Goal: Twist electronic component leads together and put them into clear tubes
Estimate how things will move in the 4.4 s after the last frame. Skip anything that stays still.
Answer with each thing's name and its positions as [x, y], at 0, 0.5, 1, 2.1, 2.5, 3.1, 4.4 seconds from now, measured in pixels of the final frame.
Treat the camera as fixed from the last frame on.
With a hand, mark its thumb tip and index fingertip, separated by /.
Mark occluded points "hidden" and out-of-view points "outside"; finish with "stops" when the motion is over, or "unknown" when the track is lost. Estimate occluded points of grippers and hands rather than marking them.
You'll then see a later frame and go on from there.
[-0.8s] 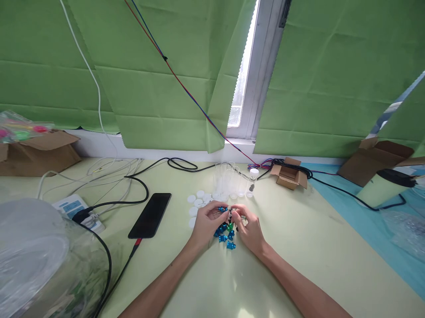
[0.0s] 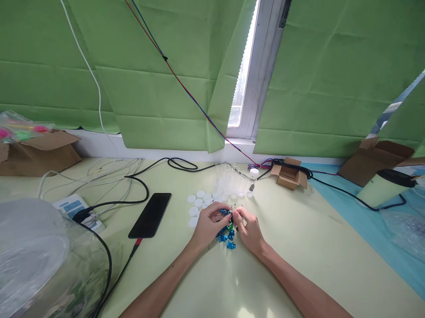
right hand: [235, 212]/[232, 221] [234, 213]/[231, 210] [233, 214]/[230, 215] [233, 214]/[230, 209] [234, 214]/[230, 215] [236, 211]/[237, 227] [236, 211]/[236, 227]

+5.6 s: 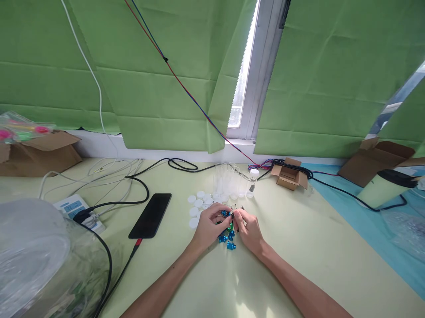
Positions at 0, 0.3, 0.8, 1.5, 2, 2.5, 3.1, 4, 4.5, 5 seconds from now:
right hand: [236, 212]/[237, 227] [234, 213]/[231, 215] [233, 215]/[231, 214] [236, 212]/[237, 227] [233, 214]/[230, 214] [235, 212]/[236, 228] [233, 214]/[231, 211] [237, 212]/[238, 228] [233, 214]/[232, 213] [235, 214]/[233, 223]

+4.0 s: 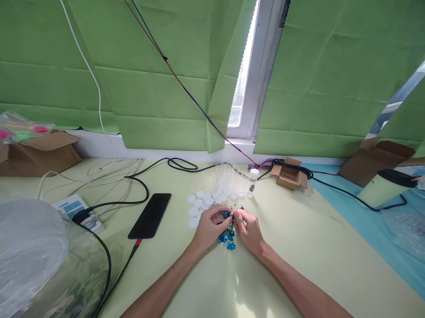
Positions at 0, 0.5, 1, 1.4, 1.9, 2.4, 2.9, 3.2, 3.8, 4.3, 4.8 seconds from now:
right hand: [237, 212]/[238, 228] [233, 214]/[231, 213] [235, 214]/[233, 223] [236, 211]/[238, 228] [233, 215]/[231, 213] [235, 213]/[233, 223] [237, 211]/[235, 224] [233, 214]/[231, 213] [237, 212]/[238, 228] [233, 215]/[230, 214] [235, 213]/[236, 226]

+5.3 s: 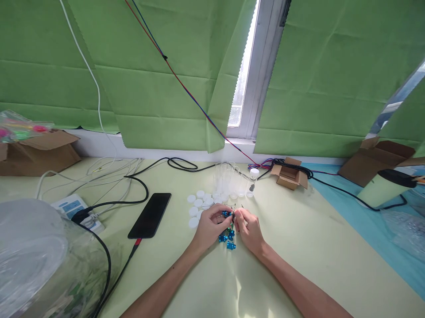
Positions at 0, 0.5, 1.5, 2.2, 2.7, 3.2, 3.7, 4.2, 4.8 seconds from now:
left hand: [233, 217]/[233, 213] [232, 216]/[233, 213] [232, 213]/[231, 210] [234, 217]/[236, 214] [233, 215]/[233, 212] [232, 215]/[232, 210] [234, 216]/[235, 213] [228, 206]/[232, 208] [227, 206]/[230, 211]
right hand: [237, 212]/[235, 224] [234, 214]/[231, 220] [233, 214]/[230, 213] [237, 212]/[238, 227] [237, 212]/[235, 223] [233, 214]/[231, 216] [236, 213]/[235, 226] [232, 215]/[231, 214] [233, 214]/[232, 216]

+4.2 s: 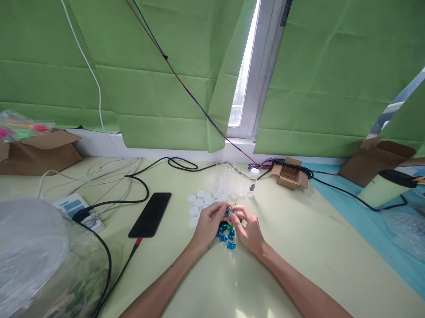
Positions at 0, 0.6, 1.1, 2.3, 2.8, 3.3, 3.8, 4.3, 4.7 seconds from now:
left hand: [229, 206]/[233, 208] [227, 206]/[230, 210] [228, 206]/[228, 214] [225, 204]/[224, 213] [226, 206]/[225, 214] [227, 207]/[226, 215] [224, 204]/[223, 212] [226, 206]/[225, 214] [227, 207]/[227, 216]
right hand: [232, 214]/[231, 214] [233, 214]/[232, 215] [233, 214]/[233, 221] [232, 215]/[230, 211] [233, 213]/[231, 220] [235, 211]/[238, 227] [231, 215]/[229, 210] [233, 213]/[231, 220] [235, 211]/[237, 227]

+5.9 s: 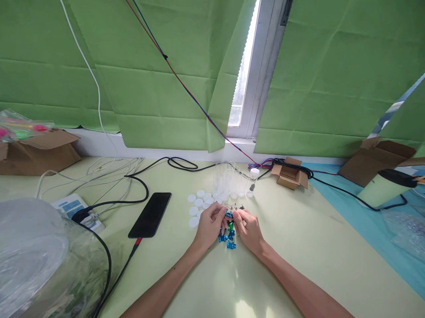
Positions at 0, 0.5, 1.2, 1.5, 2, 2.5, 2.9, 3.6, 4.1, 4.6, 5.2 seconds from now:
right hand: [235, 212]/[238, 229] [231, 215]/[229, 209] [234, 213]/[238, 229] [234, 212]/[232, 223] [231, 215]/[229, 213] [235, 212]/[237, 230] [236, 211]/[233, 220] [232, 214]/[230, 219] [235, 212]/[237, 229] [231, 216]/[229, 213] [233, 213]/[233, 226]

